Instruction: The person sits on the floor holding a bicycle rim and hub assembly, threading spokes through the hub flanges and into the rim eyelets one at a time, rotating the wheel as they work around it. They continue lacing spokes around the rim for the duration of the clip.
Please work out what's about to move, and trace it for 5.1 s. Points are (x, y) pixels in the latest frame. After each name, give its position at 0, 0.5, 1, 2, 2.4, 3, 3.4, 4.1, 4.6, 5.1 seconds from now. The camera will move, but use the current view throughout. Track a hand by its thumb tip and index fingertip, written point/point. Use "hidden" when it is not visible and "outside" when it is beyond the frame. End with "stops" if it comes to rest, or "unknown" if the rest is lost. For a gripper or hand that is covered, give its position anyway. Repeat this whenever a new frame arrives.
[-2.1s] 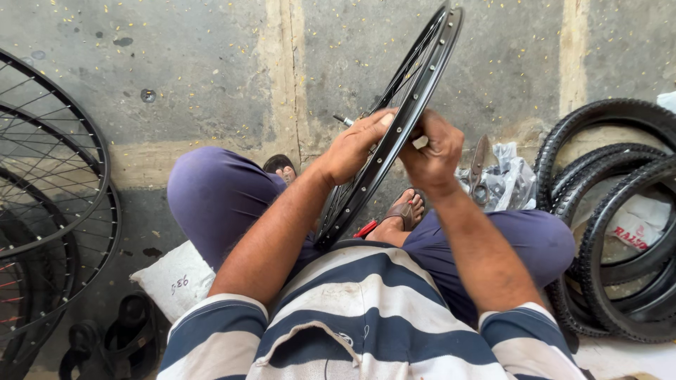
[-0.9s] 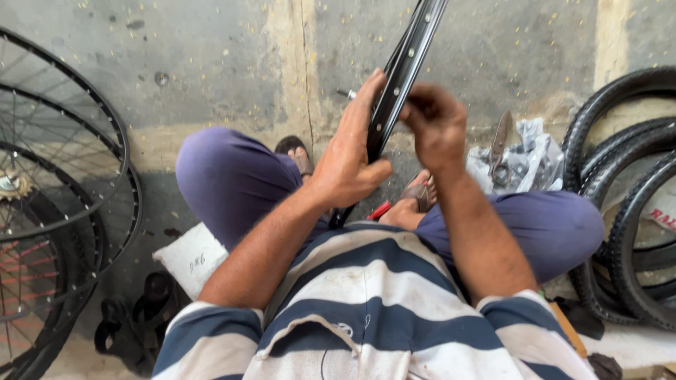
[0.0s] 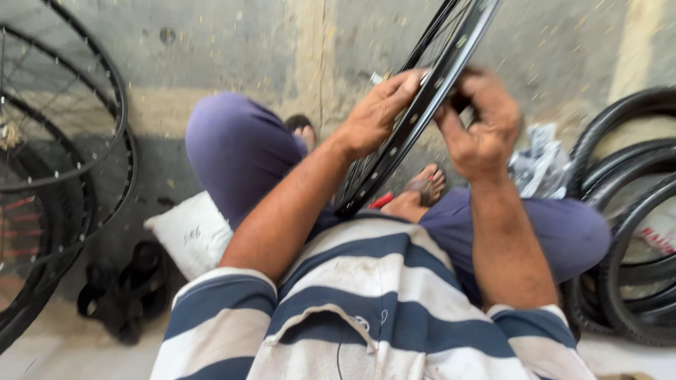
black spoked bicycle wheel: (420, 100) (416, 77) (427, 78) (432, 83) (433, 87) (438, 87) (431, 78) (432, 67) (431, 76) (428, 72)
small metal spoke wrench: hidden hidden hidden (445, 111) (447, 114) (450, 117) (461, 75) (447, 93) (437, 106) hidden
left hand: (413, 79)/(438, 83) (403, 79)/(423, 86) (414, 83)/(436, 85) (412, 88)/(431, 84) (426, 83)/(446, 103) (383, 80)/(420, 88) (405, 150)/(419, 81) (400, 147)/(392, 53) (401, 154)/(406, 62) (399, 155)/(415, 64)
right hand: (435, 100)/(449, 81) (404, 98)/(418, 91) (422, 108)/(427, 63) (410, 88)/(439, 88) (439, 118)/(436, 80) (413, 96)/(447, 104) (457, 80)/(466, 63) (431, 88)/(422, 59) (408, 95)/(426, 82) (419, 101)/(424, 66)

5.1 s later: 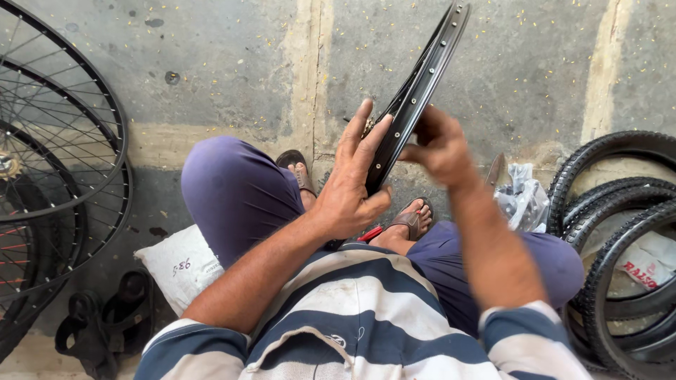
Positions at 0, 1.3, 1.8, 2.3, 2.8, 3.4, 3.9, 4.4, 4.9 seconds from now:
black spoked bicycle wheel: (402, 121) (414, 126) (407, 122) (418, 122) (411, 119) (416, 124) (415, 121) (411, 128) (401, 124)
left hand: (378, 192)/(388, 116) (397, 201)/(399, 126) (380, 198)/(388, 126) (390, 192)/(398, 119) (388, 189)/(395, 114) (392, 200)/(395, 130) (382, 200)/(394, 131) (384, 203)/(382, 126) (379, 210)/(377, 155)
right hand: (396, 144)/(400, 115) (408, 147)/(421, 137) (397, 154)/(401, 128) (405, 149)/(428, 128) (415, 128)/(403, 106) (416, 164)/(404, 115) (409, 154)/(387, 132) (384, 141)/(412, 133) (421, 113)/(420, 103)

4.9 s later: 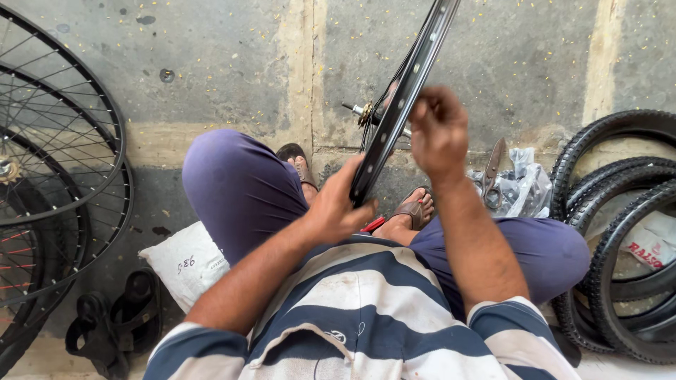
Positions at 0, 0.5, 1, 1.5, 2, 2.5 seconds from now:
black spoked bicycle wheel: (397, 111) (406, 109) (399, 110) (394, 126) (402, 117) (405, 120)
left hand: (378, 201)/(374, 144) (386, 185)/(380, 104) (388, 184)/(372, 104) (374, 142)/(396, 132) (373, 146)/(396, 142) (379, 148)/(398, 139)
right hand: (417, 99)/(416, 89) (411, 139)/(403, 127) (395, 140)/(392, 118) (389, 153)/(393, 130) (374, 145)/(388, 126) (383, 148)/(405, 141)

